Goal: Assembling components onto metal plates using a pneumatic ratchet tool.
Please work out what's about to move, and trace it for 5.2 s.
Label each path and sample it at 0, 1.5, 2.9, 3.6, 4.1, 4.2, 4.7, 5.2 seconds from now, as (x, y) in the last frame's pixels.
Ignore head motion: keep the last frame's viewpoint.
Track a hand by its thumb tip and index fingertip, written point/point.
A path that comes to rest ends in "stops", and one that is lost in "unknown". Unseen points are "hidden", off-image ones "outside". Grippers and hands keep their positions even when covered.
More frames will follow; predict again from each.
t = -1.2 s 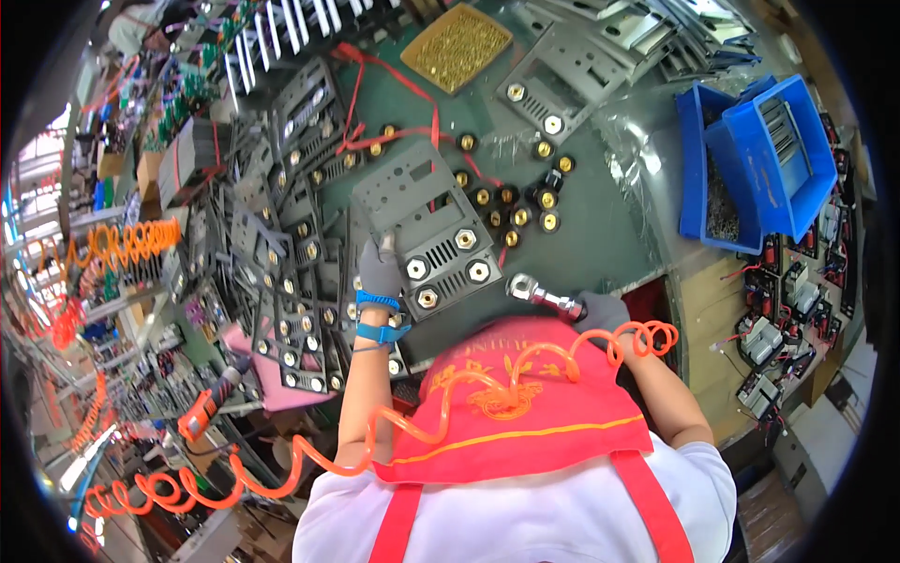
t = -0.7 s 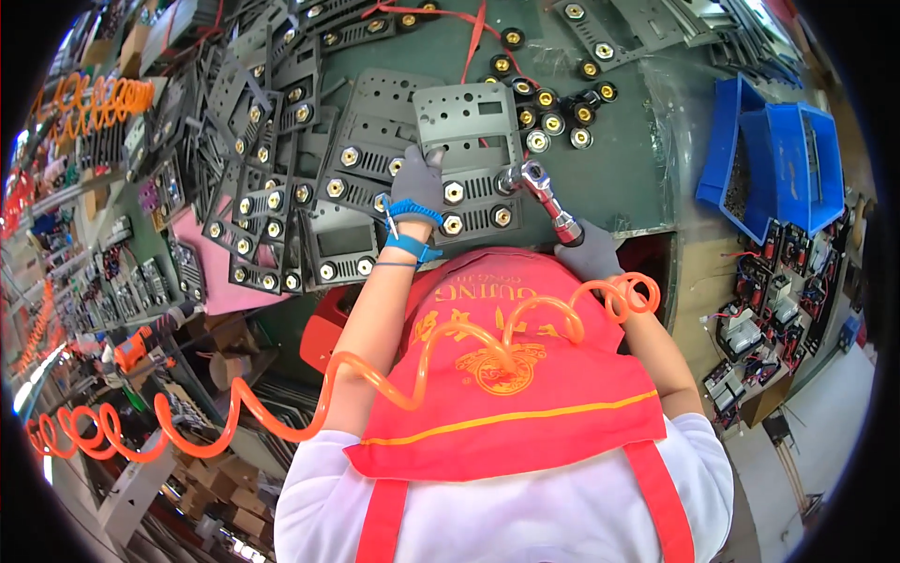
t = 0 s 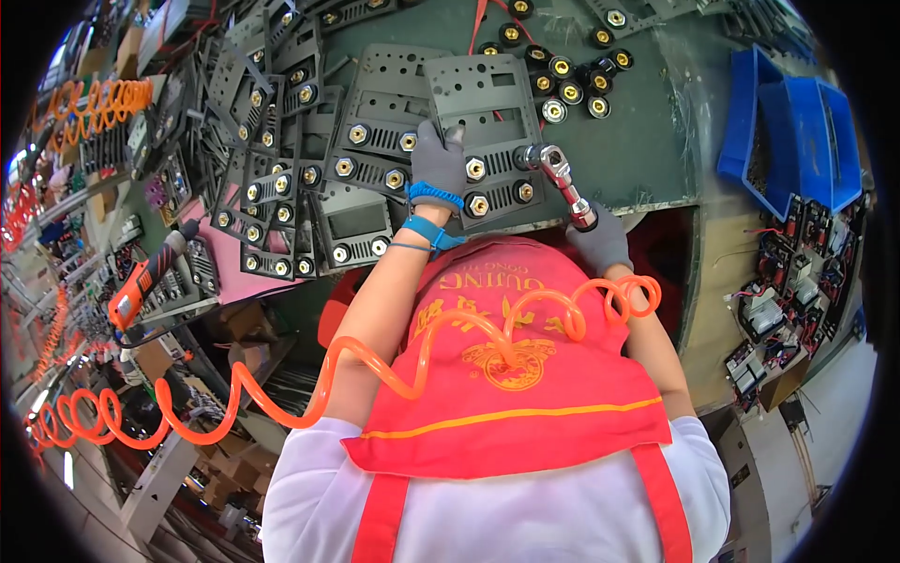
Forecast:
chrome and red pneumatic ratchet: (565, 187) (525, 173) (505, 185) (465, 157) (476, 155) (473, 155) (504, 130) (516, 134)
gray metal plate with four nuts: (484, 137) (490, 130) (459, 103) (430, 86) (428, 77) (427, 77) (414, 71) (420, 74)
left hand: (460, 128)/(443, 132) (458, 120)/(445, 131) (418, 98)/(411, 114) (387, 86)/(388, 99) (384, 80)/(386, 97) (384, 79)/(386, 97) (372, 72)/(373, 86) (376, 68)/(379, 79)
right hand: (572, 225)/(580, 214) (552, 205)/(559, 186) (543, 210)/(546, 190) (504, 181)/(512, 161) (502, 179)/(517, 164) (501, 178)/(514, 162) (529, 168)/(535, 153) (531, 172)/(536, 159)

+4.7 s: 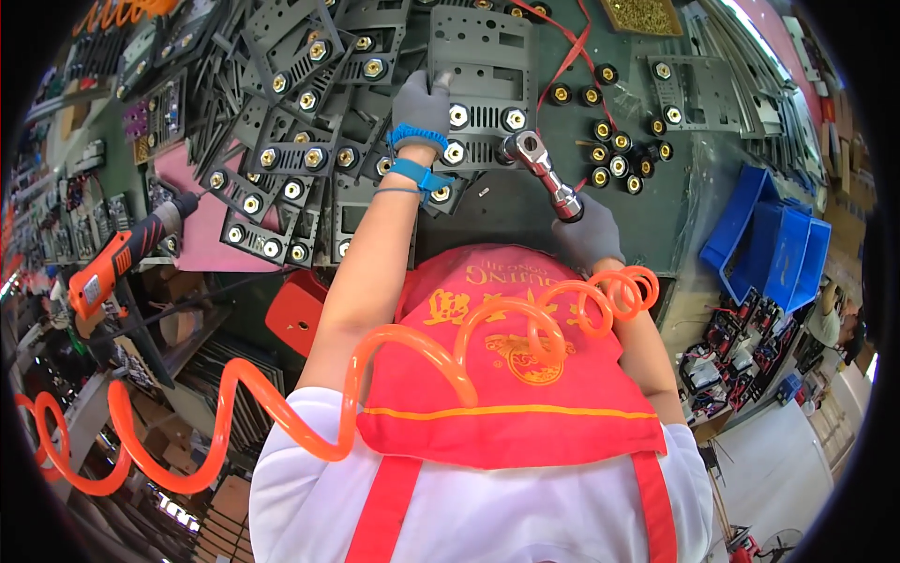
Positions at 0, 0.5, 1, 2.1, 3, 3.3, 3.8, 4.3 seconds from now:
chrome and red pneumatic ratchet: (547, 176) (554, 181) (553, 189) (554, 202) (622, 266) (617, 265) (570, 256) (568, 248)
gray metal plate with two nuts: (692, 93) (692, 93) (692, 93) (692, 93) (664, 58) (530, 152) (536, 174) (533, 169)
left hand: (447, 73)/(435, 85) (451, 71)/(443, 80) (457, 71)/(447, 84) (431, 66)/(407, 71) (637, 33)/(621, 28) (490, 160)/(486, 158) (511, 177)/(497, 181) (511, 165)/(494, 170)
right hand: (562, 218)/(567, 204) (558, 221)/(563, 209) (555, 226)/(563, 215) (557, 248)/(565, 231) (614, 299)/(617, 289) (608, 296)/(611, 283) (560, 293)/(569, 279) (554, 286)/(564, 273)

